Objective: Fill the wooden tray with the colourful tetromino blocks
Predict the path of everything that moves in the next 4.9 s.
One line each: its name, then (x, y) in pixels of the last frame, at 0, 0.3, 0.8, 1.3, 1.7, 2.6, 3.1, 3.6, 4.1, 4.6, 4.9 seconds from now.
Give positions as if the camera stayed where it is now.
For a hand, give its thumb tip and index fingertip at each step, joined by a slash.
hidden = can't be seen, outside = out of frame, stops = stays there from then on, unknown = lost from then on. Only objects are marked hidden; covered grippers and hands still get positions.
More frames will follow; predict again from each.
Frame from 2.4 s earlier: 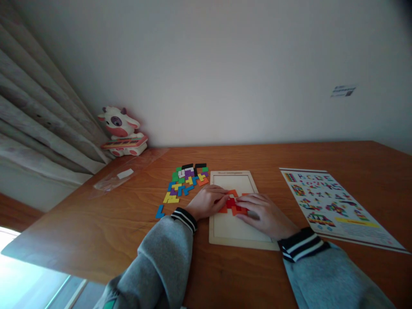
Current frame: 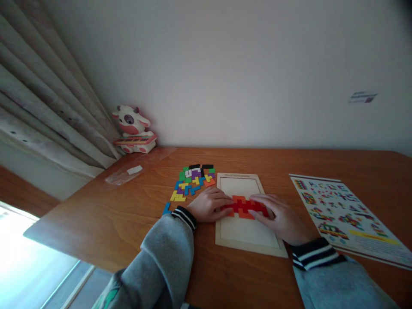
yellow zigzag block: (208, 178) (208, 178) (208, 178) (208, 181) (208, 183) (208, 186) (218, 185) (250, 209) (260, 218) stops
orange U-shaped block: (210, 183) (212, 182) (212, 185) (211, 187) (211, 188) (211, 199) stops
left hand: (230, 211)/(235, 206) (215, 189)/(217, 181) (208, 186)/(211, 183) (210, 188)/(211, 185) (212, 188)/(211, 184) (208, 189)/(208, 180) (220, 189)/(220, 185) (247, 210)/(242, 208) (238, 204)/(238, 205) stops
right hand: (253, 210)/(251, 200) (258, 205)/(253, 198) (260, 204)/(256, 196) (259, 204)/(255, 196) (260, 204)/(255, 196) (261, 203)/(259, 189) (260, 202)/(259, 189) (249, 215)/(246, 202) (264, 224)/(258, 218) (265, 224)/(258, 219) (265, 221)/(259, 214)

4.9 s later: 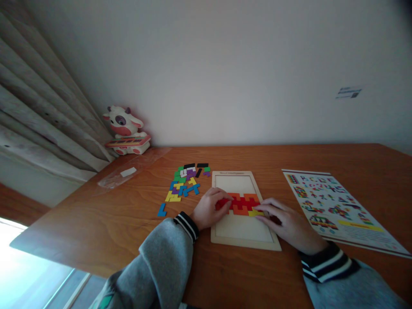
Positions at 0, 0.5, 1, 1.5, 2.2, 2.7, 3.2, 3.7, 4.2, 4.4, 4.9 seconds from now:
yellow zigzag block: (192, 181) (193, 181) (194, 182) hidden hidden hidden (220, 189) (222, 194) stops
left hand: (230, 203)/(233, 201) (207, 188)/(210, 184) (190, 185)/(196, 183) (195, 185)/(196, 183) (191, 181)/(193, 179) (212, 196)/(220, 190) (219, 203)/(229, 197) (224, 214)/(222, 200) (223, 215)/(223, 206) stops
right hand: (259, 217)/(254, 211) (261, 215)/(255, 209) (261, 214)/(255, 208) (261, 214)/(255, 208) (264, 210)/(259, 205) (239, 192)/(234, 192) (226, 186)/(223, 187) (224, 188)/(220, 189) (223, 193)/(220, 195) (223, 190)/(221, 193) (241, 193)/(238, 194)

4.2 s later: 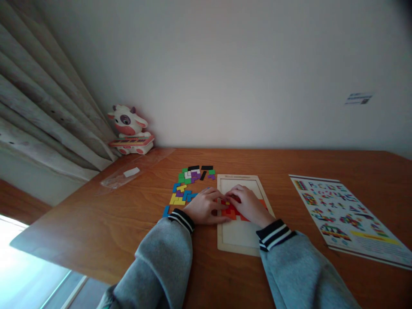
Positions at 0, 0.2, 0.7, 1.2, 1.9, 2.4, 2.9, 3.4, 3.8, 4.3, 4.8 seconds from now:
left hand: (230, 220)/(229, 211) (229, 220)/(230, 212) (230, 221)/(230, 211) (228, 210)/(229, 204) (204, 202)/(198, 189) (199, 210)/(183, 190) (194, 194)/(187, 180) (189, 180)/(188, 173) (188, 181)/(188, 178) (183, 183)/(186, 179) (185, 182)/(186, 181)
right hand: (228, 197)/(226, 199) (230, 194)/(226, 197) (248, 197)/(244, 199) (256, 195)/(253, 194) (270, 204)/(266, 195) (273, 213)/(270, 201) (280, 207)/(275, 202) (269, 184)/(266, 186) (270, 185)/(265, 185) stops

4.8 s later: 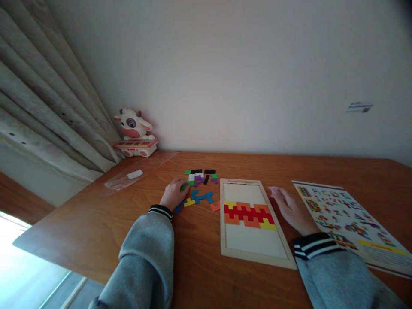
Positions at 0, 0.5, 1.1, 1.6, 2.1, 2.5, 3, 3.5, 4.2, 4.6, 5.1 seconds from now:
blue L-shaped block: (200, 198) (200, 198) (200, 198) (200, 198) (201, 195) (200, 197) (198, 195) (197, 195) (233, 219) (238, 226) (241, 229)
left hand: (189, 186)/(190, 184) (218, 214)/(221, 209) (203, 196)/(202, 186) (199, 200)/(196, 188) (199, 198)/(200, 195) (198, 198)/(201, 195) (195, 196)/(202, 191) (197, 197)/(205, 190) (230, 226)/(237, 228) (234, 235)/(244, 236) (239, 239)/(239, 228)
right hand: (274, 192)/(270, 191) (274, 192)/(269, 190) (274, 192)/(269, 191) (273, 193)/(268, 191) (273, 193)/(268, 191) (273, 192)/(268, 191) (273, 193)/(268, 191) (273, 193)/(267, 191) (244, 223)/(241, 211) (243, 233)/(238, 219) (245, 234)/(244, 224)

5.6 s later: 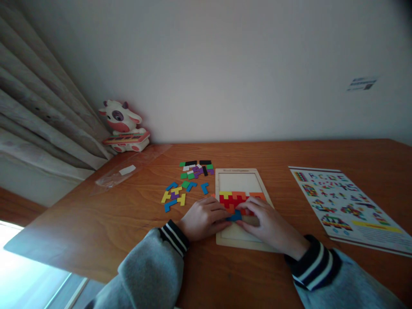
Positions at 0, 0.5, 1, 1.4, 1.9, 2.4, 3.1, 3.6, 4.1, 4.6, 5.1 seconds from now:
blue L-shaped block: (205, 187) (205, 187) (205, 187) (205, 187) (202, 188) (200, 188) (230, 223) (252, 185) (248, 189) stops
left hand: (231, 224)/(232, 218) (230, 222)/(232, 219) (230, 222)/(231, 221) (230, 222)/(231, 221) (207, 194)/(212, 187) (204, 193)/(203, 185) (231, 224)/(236, 223) (229, 213)/(235, 209) (231, 219)/(236, 216) stops
right hand: (238, 220)/(237, 211) (238, 219)/(237, 210) (237, 218)/(236, 211) (238, 218)/(237, 212) (246, 201)/(243, 199) (273, 182)/(269, 185) (236, 214)/(230, 210) (258, 184)/(256, 182) (253, 188)/(249, 186) (245, 201)/(244, 191) (247, 197)/(244, 191)

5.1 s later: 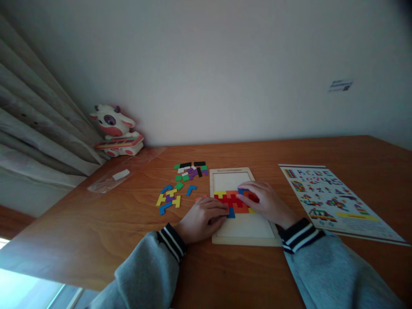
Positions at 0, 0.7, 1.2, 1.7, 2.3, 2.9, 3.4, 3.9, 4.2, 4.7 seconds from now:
purple block: (192, 176) (192, 176) (192, 176) (192, 176) (192, 176) (193, 180) (193, 183) (190, 185) (196, 186) (220, 207)
left hand: (224, 218)/(232, 215) (223, 215)/(228, 198) (217, 206)/(221, 197) (203, 206)/(207, 197) (183, 202)/(186, 193) (191, 184)/(196, 179) (193, 187)/(197, 183) (193, 187)/(193, 183) (199, 189)/(201, 185) (218, 220)/(227, 215)
right hand: (239, 196)/(237, 190) (235, 212)/(232, 191) (246, 188)/(245, 182) (255, 182)/(254, 181) (254, 183)/(253, 182) stops

